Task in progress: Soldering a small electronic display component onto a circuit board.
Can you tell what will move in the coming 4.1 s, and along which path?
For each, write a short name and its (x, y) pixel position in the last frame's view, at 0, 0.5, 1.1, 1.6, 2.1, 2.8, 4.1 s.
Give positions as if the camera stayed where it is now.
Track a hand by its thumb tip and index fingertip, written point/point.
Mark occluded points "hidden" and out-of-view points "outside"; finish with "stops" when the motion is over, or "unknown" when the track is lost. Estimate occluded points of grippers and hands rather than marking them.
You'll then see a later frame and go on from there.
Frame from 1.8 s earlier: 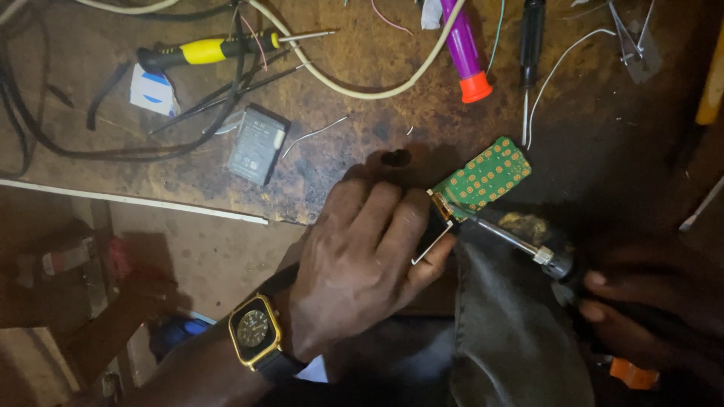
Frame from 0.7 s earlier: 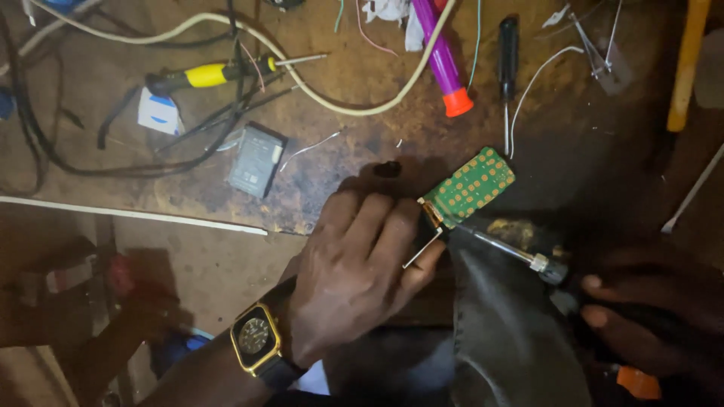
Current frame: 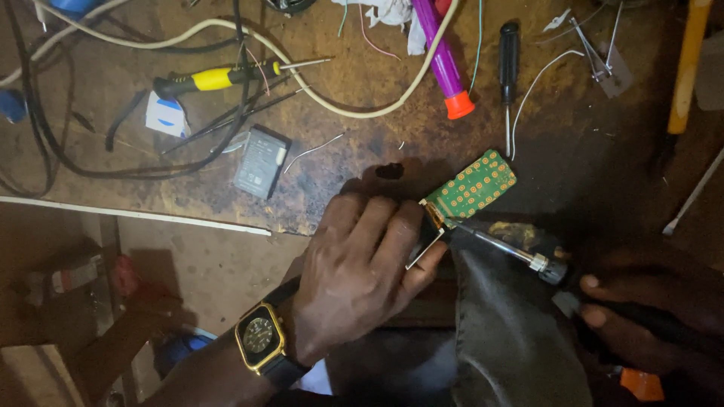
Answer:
right hand: (588, 308)/(591, 283) (585, 308)/(588, 282) (591, 319)/(591, 303) (588, 311)/(590, 285) (589, 309)/(589, 285) (597, 316)/(599, 298) (586, 310)/(587, 282)

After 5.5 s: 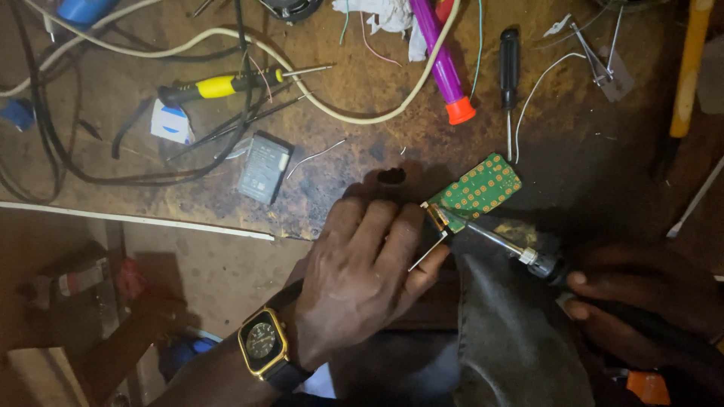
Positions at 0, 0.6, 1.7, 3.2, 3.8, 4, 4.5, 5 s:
right hand: (572, 300)/(580, 277) (574, 306)/(584, 282) (575, 300)/(582, 278) (585, 308)/(590, 284) stops

